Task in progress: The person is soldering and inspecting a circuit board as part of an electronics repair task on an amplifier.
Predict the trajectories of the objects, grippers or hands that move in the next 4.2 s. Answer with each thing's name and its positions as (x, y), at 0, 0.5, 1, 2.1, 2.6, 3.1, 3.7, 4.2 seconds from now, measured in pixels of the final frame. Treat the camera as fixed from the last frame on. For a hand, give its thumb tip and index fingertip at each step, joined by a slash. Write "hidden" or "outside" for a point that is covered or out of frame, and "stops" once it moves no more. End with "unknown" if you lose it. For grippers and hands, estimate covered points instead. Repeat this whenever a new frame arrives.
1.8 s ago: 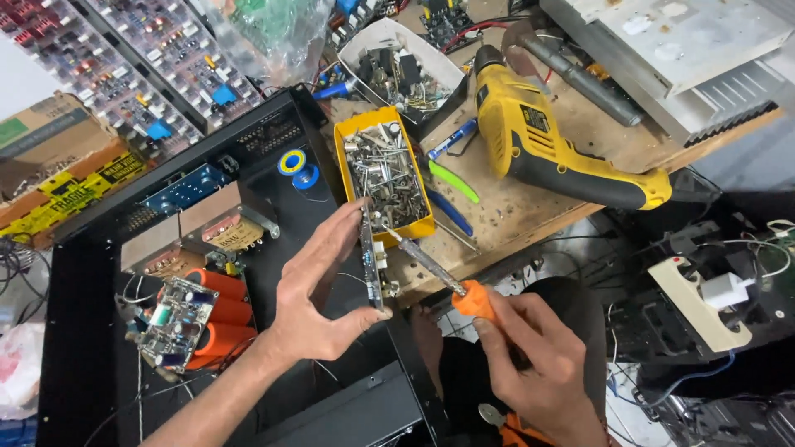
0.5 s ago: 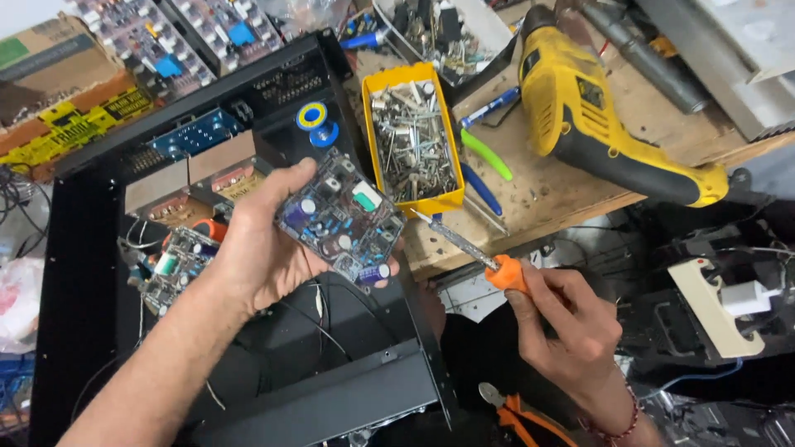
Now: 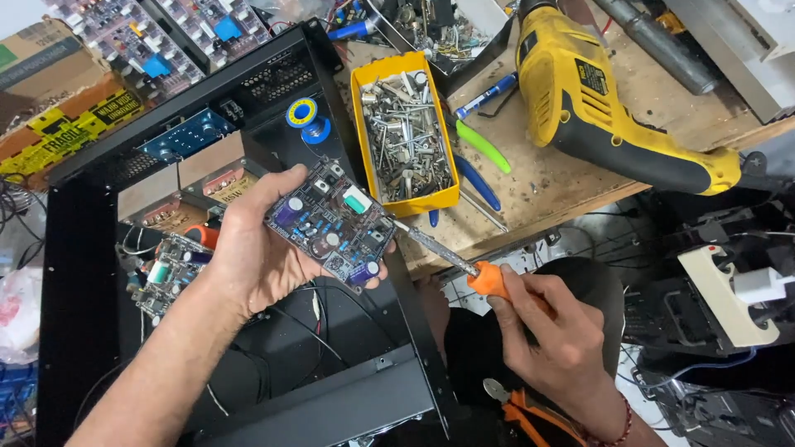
small square circuit board: (332, 225) (332, 223) (343, 218) (382, 243) (387, 244) (383, 246) (354, 240) (341, 208)
orange-handled soldering iron: (484, 278) (482, 278) (523, 270) (493, 277) (489, 277) (501, 283) (502, 283) (482, 301)
left hand: (305, 169)/(363, 185) (309, 171)/(366, 187) (307, 234)/(370, 180) (387, 304)/(384, 193) (386, 309)/(379, 191) (371, 306)/(378, 187) (331, 291)/(364, 177) (345, 260)/(326, 155)
right hand: (495, 297)/(505, 271) (495, 298)/(503, 275) (530, 290)/(541, 270) (503, 302)/(515, 277) (500, 303)/(513, 277) (508, 304)/(522, 281) (507, 304)/(524, 285) (493, 318)/(499, 296)

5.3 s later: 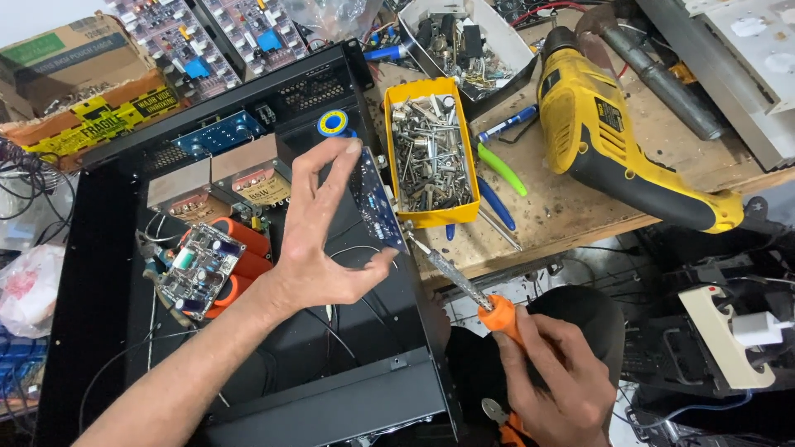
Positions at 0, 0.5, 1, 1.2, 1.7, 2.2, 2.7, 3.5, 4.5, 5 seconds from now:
orange-handled soldering iron: (497, 313) (487, 311) (496, 309) (496, 305) (493, 303) (495, 302) (520, 300) (533, 304) (518, 298) (563, 286)
left hand: (391, 241)/(354, 152) (387, 237)/(343, 154) (397, 239)/(345, 156) (397, 239)/(345, 157) (395, 238)/(342, 163) (401, 241)/(347, 164) (403, 244)/(347, 165) (400, 239)/(338, 160) (404, 241)/(334, 159) (356, 247)/(367, 152)
right hand: (501, 335)/(516, 310) (495, 334)/(508, 311) (505, 330)/(519, 310) (507, 329)/(517, 312) (500, 327)/(512, 315) (499, 325)/(511, 318) (520, 319)/(536, 317) (530, 320)/(547, 320) (521, 321)/(538, 315) (568, 307)/(557, 289)

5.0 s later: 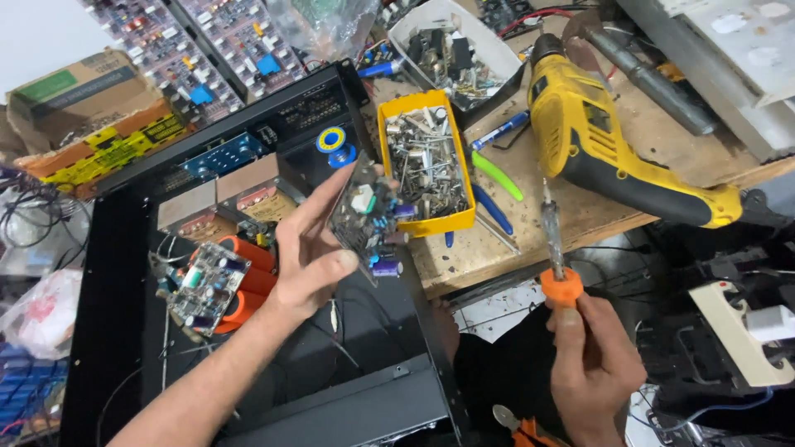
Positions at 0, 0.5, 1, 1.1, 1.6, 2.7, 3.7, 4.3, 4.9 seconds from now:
small square circuit board: (369, 217) (362, 211) (361, 214) (364, 215) (366, 211) (347, 212) (348, 222) (376, 241) (422, 279)
orange-handled soldering iron: (562, 286) (537, 286) (412, 186) (420, 184) (443, 174) (523, 251) (506, 259) (495, 211) (487, 206)
left hand: (350, 256)/(358, 164) (322, 215)/(377, 193) (329, 214)/(377, 215) (332, 213)/(378, 218) (329, 209)/(376, 222) (299, 197)/(376, 181) (308, 233)/(363, 183) (327, 302)/(339, 174) (425, 342)/(372, 224)
right hand: (566, 306)/(556, 289) (520, 308)/(520, 302) (368, 232)/(347, 209) (368, 231)/(348, 214) (380, 217)/(363, 184) (486, 277)/(482, 250) (459, 286)/(450, 272) (428, 263)/(426, 228) (438, 264)/(439, 235)

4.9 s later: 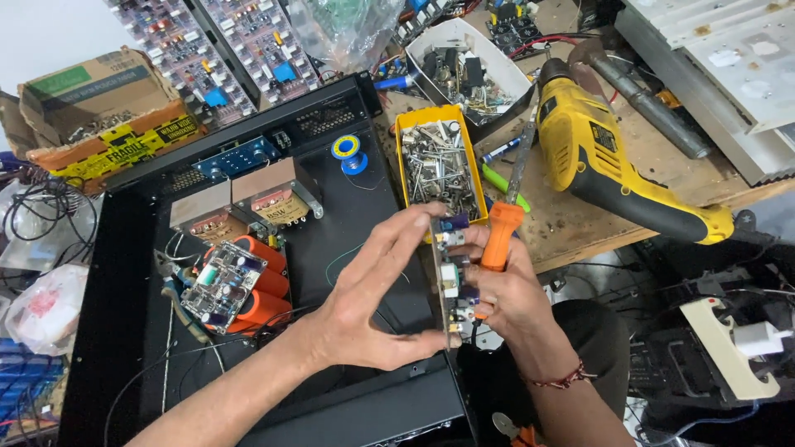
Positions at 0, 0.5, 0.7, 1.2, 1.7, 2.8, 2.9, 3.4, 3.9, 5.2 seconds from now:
small square circuit board: (448, 281) (416, 235) (422, 238) (421, 237) (423, 237) (423, 239) (424, 238) (423, 234) (424, 236) (416, 266)
orange-handled soldering iron: (506, 215) (528, 288) (526, 305) (521, 301) (523, 295) (518, 301) (518, 301) (594, 268) (520, 303) (520, 259)
left hand: (461, 337)/(422, 222) (438, 276)/(389, 197) (438, 274)/(394, 200) (438, 275)/(395, 201) (439, 274)/(396, 199) (437, 270)/(396, 202) (437, 270)/(397, 201) (439, 273)/(396, 200) (439, 271)/(397, 199) (440, 321)/(372, 219)
right hand: (457, 269)/(458, 241) (541, 301)/(537, 281) (539, 317)/(545, 290) (532, 312)/(540, 285) (529, 305)/(542, 283) (525, 314)/(537, 288) (527, 313)/(539, 289) (583, 286)/(584, 284) (530, 320)/(539, 294) (466, 296)/(466, 293)

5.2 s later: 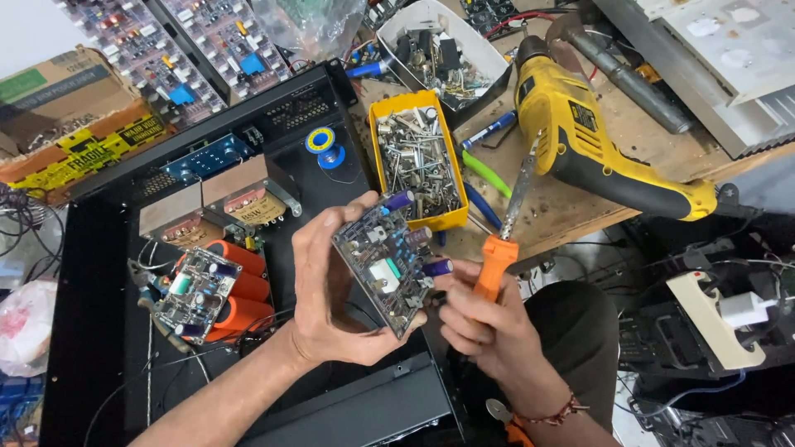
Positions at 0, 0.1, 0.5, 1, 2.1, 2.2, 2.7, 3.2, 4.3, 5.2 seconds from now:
small square circuit board: (388, 267) (385, 266) (388, 260) (438, 242) (430, 256) (412, 247) (423, 250) (423, 254) (431, 251) (433, 253)
orange-handled soldering iron: (501, 250) (493, 253) (497, 248) (552, 223) (500, 212) (514, 218) (518, 298) (510, 293) (511, 294) (514, 303)
left hand: (418, 321)/(335, 221) (418, 321)/(331, 221) (419, 313)/(330, 230) (357, 260)/(398, 215) (439, 303)/(391, 205) (430, 288)/(383, 203) (429, 272)/(399, 213) (431, 275)/(396, 218) (447, 274)/(398, 216) (442, 274)/(401, 219)
right hand: (448, 290)/(448, 287) (435, 298)/(436, 286) (432, 286)/(447, 279) (475, 263)/(475, 245) (451, 249)/(446, 233) (475, 247)/(476, 246) (530, 311)/(539, 281) (521, 308)/(531, 276) (518, 314)/(532, 287) (521, 327)/(531, 291)

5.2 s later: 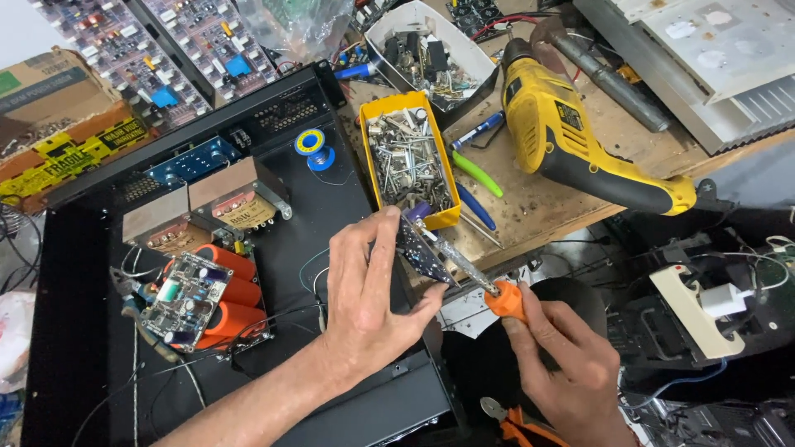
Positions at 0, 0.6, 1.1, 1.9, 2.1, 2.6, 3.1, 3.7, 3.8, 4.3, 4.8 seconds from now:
orange-handled soldering iron: (503, 298) (501, 301) (505, 298) (589, 261) (596, 256) (504, 296) (504, 297) (560, 277) (550, 285) (507, 297) (650, 242)
right hand: (510, 321)/(519, 285) (513, 329)/(514, 292) (515, 324)/(525, 288) (588, 283)/(579, 280) (587, 286)/(574, 291) (513, 315)/(523, 286) (511, 316)/(524, 289) (556, 298)/(573, 275) (546, 305)/(560, 283) (514, 316)/(526, 289) (617, 259)/(604, 279)

